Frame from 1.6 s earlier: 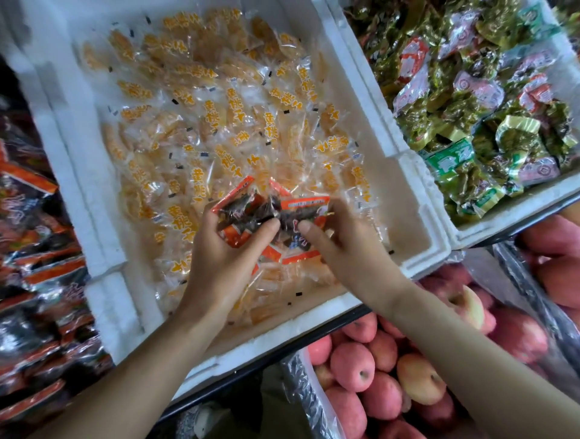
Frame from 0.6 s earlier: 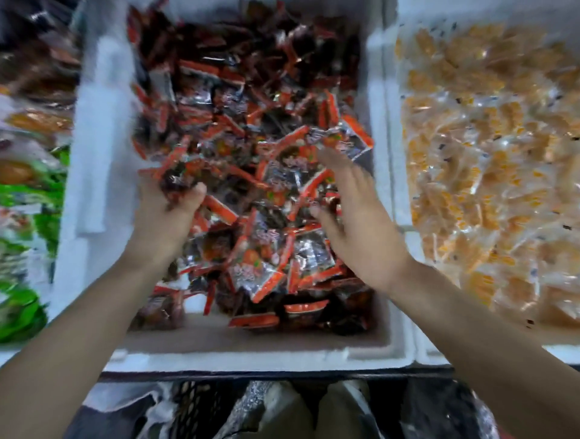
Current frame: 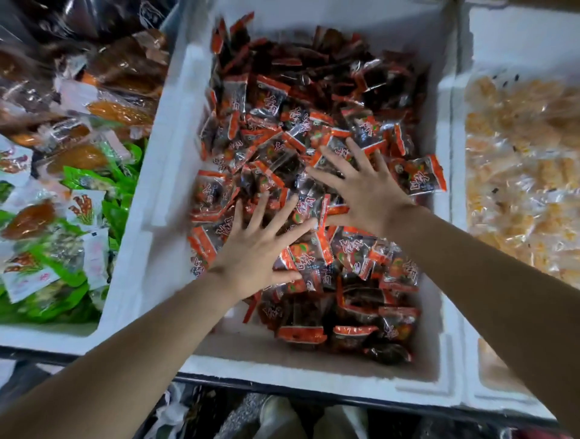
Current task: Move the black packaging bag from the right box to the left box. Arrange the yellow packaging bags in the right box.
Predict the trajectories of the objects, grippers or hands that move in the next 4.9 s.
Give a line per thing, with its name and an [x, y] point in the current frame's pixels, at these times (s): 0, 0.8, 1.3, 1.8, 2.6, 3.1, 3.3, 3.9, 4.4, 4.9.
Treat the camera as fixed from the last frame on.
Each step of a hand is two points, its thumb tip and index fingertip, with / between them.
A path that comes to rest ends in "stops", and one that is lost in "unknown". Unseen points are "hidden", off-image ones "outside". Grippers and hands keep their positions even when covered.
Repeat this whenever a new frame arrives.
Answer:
left hand: [302, 274]/[313, 211] [414, 262]/[440, 235] [506, 308]/[559, 265] [536, 232]/[578, 183] [521, 267]/[579, 220] [542, 204]/outside [542, 193]/outside [535, 331]/[554, 288] [541, 233]/outside [544, 192]/[568, 158]
right hand: [320, 223]/[306, 161] [519, 287]/[500, 262] outside/[577, 253] outside [567, 270]/[577, 206] [573, 201]/[574, 145] [574, 187]/outside [567, 335]/[565, 272] [570, 230]/outside [579, 194]/outside

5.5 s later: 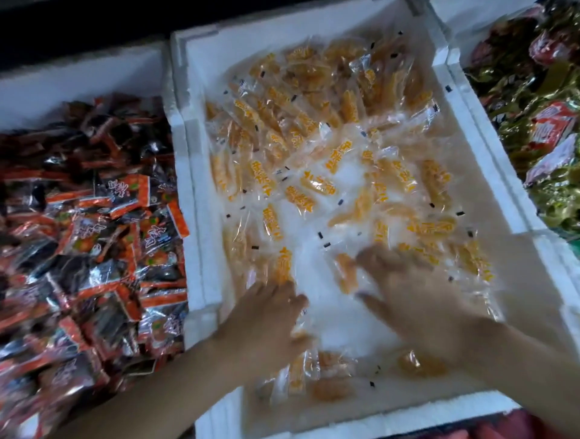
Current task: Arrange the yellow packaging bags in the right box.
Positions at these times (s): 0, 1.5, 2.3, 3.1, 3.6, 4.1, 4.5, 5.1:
clear yellow snack packet: hidden [201, 331] [190, 355] [209, 345] [231, 322] [246, 323] [294, 332] hidden
left hand: [317, 339]/[305, 305] [235, 320]/[223, 308] [217, 349]/[208, 344] [228, 331]/[228, 324] [246, 317]/[243, 312] [264, 322]/[259, 319] [310, 328]/[294, 313] [277, 368]/[303, 327]
right hand: [353, 311]/[340, 267] [265, 356]/[268, 307] [281, 366]/[274, 318] [311, 342]/[314, 346] [277, 334]/[271, 312] [311, 288]/[327, 278] [352, 301]/[361, 289] [320, 341]/[318, 304]

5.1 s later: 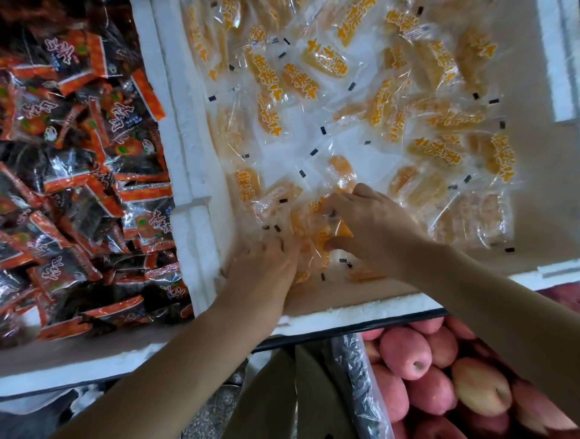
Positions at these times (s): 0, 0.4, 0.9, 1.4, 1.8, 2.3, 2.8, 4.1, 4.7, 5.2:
clear yellow snack packet: hidden [294, 238] [297, 246] [332, 237] [308, 230] [350, 212] [338, 219] [310, 217] hidden hidden
clear yellow snack packet: hidden hidden hidden hidden hidden hidden hidden [394, 168] [419, 173] [417, 212]
left hand: [274, 265]/[301, 227] [293, 235]/[294, 220] [295, 216]/[307, 216] [325, 213]/[331, 207] [301, 195]/[309, 195] [341, 175]/[346, 177] [332, 180]/[334, 183] [299, 176]/[307, 181] [351, 219]/[373, 193] [361, 223]/[356, 204]
right hand: [319, 241]/[318, 205] [327, 207]/[311, 180] [330, 228]/[328, 189] [379, 249]/[372, 247] [355, 231]/[349, 213] [397, 244]/[399, 220] [360, 235]/[380, 219] [403, 146]/[403, 139] [447, 159]/[452, 138] [441, 193]/[431, 176]

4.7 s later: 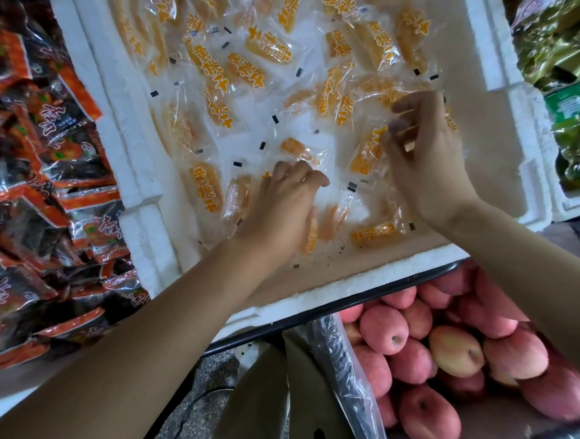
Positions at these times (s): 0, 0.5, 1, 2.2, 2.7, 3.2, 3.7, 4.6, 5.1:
clear yellow snack packet: [369, 151] [372, 190] [341, 219] [330, 212] [361, 213] hidden hidden hidden hidden
clear yellow snack packet: hidden hidden hidden hidden hidden hidden [378, 177] [395, 201] [395, 201]
clear yellow snack packet: [446, 129] [446, 129] [446, 129] [446, 129] [446, 129] [433, 145] hidden hidden hidden
left hand: [311, 204]/[330, 176] [322, 207]/[316, 189] [329, 225]/[335, 185] [338, 235]/[322, 184] [343, 228]/[350, 194] [417, 177]/[406, 169] [382, 187]/[364, 182] [349, 153]/[373, 123] [327, 131]/[330, 98]
right hand: [392, 135]/[395, 114] [392, 169]/[380, 153] [353, 217]/[352, 180] [352, 194]/[364, 174] [375, 179]/[375, 147] [441, 162]/[441, 147] [430, 190]/[431, 154] [439, 147]/[429, 99] [423, 126]/[423, 76]

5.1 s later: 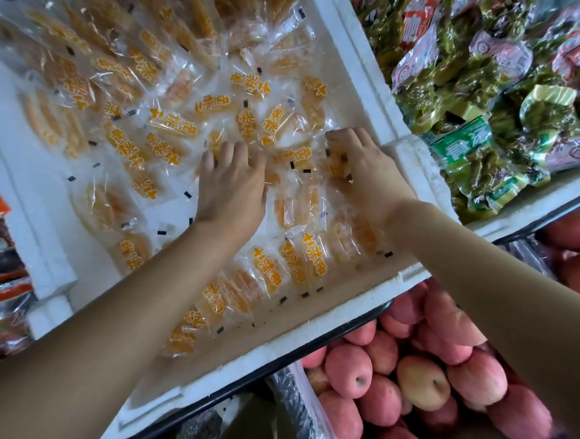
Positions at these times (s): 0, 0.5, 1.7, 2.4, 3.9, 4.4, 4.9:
clear yellow snack packet: hidden hidden [206, 154] [206, 154] [206, 154] [206, 154] [201, 137]
left hand: [252, 188]/[250, 160] [286, 208]/[287, 181] [264, 226]/[254, 198] [248, 271]/[238, 227] [221, 238]/[217, 209] [215, 180]/[201, 161] [209, 150]/[193, 137]
right hand: [339, 175]/[329, 134] [340, 169]/[320, 137] [276, 213]/[267, 180] [258, 208]/[254, 192] [235, 211]/[244, 195] [225, 169]/[245, 149] [224, 175]/[240, 154]

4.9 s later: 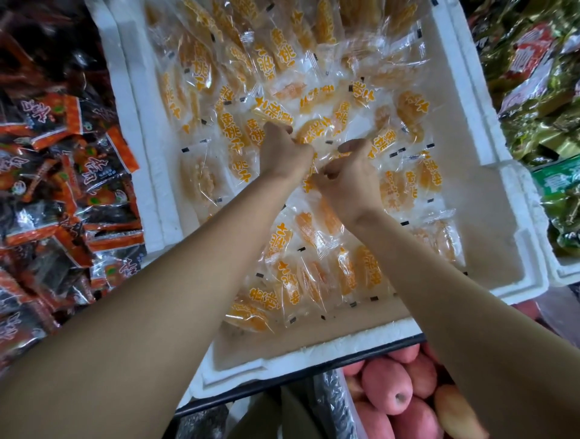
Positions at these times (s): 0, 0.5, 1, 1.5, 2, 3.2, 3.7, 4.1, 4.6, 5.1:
clear yellow snack packet: [313, 131] [229, 159] [266, 210] [253, 202] stops
clear yellow snack packet: hidden hidden hidden hidden hidden [260, 270] [220, 242] [190, 258] [183, 257] [193, 272]
left hand: [307, 145]/[291, 131] [223, 176]/[211, 171] [252, 218]/[245, 211] [251, 223]/[242, 218] [251, 247]/[244, 213] [273, 275]/[262, 239] [232, 239]/[214, 231] [202, 255]/[182, 245] [193, 255]/[177, 244] [209, 268]/[193, 261]
right hand: [316, 171]/[331, 154] [300, 157]/[319, 131] [297, 199]/[286, 163] [297, 210]/[292, 174] [287, 244]/[274, 202] [271, 285]/[253, 243] [255, 290]/[240, 253] [236, 273]/[241, 267] [244, 273]/[247, 270] [295, 302]/[277, 289]

